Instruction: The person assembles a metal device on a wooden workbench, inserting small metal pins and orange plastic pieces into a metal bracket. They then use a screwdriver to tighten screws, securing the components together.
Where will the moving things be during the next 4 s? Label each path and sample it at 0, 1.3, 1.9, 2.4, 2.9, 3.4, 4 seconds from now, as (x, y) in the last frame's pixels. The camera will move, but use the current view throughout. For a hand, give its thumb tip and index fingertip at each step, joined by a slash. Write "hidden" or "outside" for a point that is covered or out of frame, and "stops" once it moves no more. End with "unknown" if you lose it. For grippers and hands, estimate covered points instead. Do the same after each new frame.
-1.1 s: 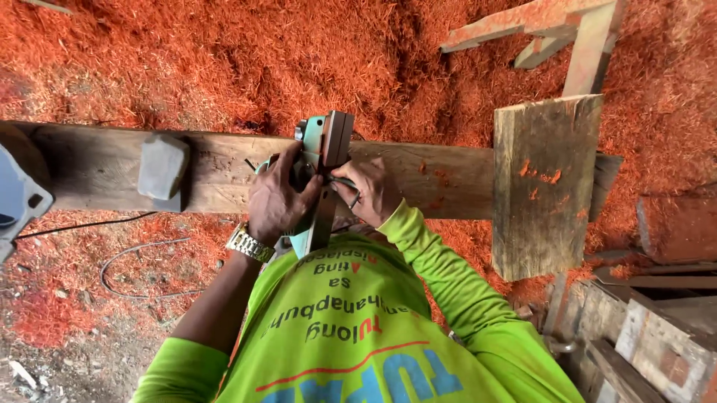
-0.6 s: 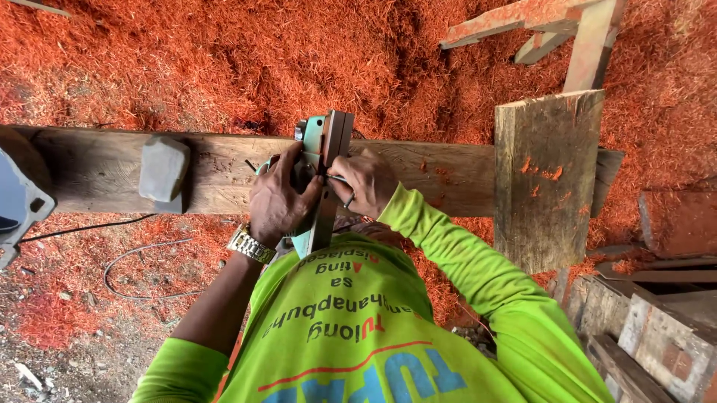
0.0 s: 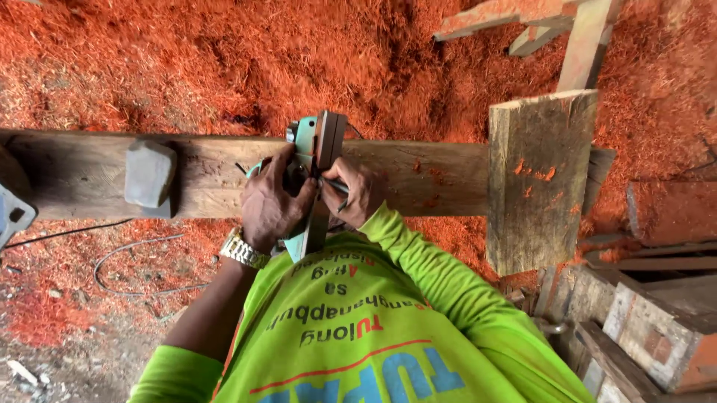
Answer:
dark L-shaped hex key: (339, 188) (357, 203) (356, 204) (344, 181) (356, 181) (355, 179) (357, 201)
right hand: (323, 184)/(327, 182) (341, 177)/(337, 176) (339, 181)/(334, 177) (336, 184)/(337, 175) (336, 177)/(340, 177) (350, 180)/(349, 176) (339, 176)/(341, 179)

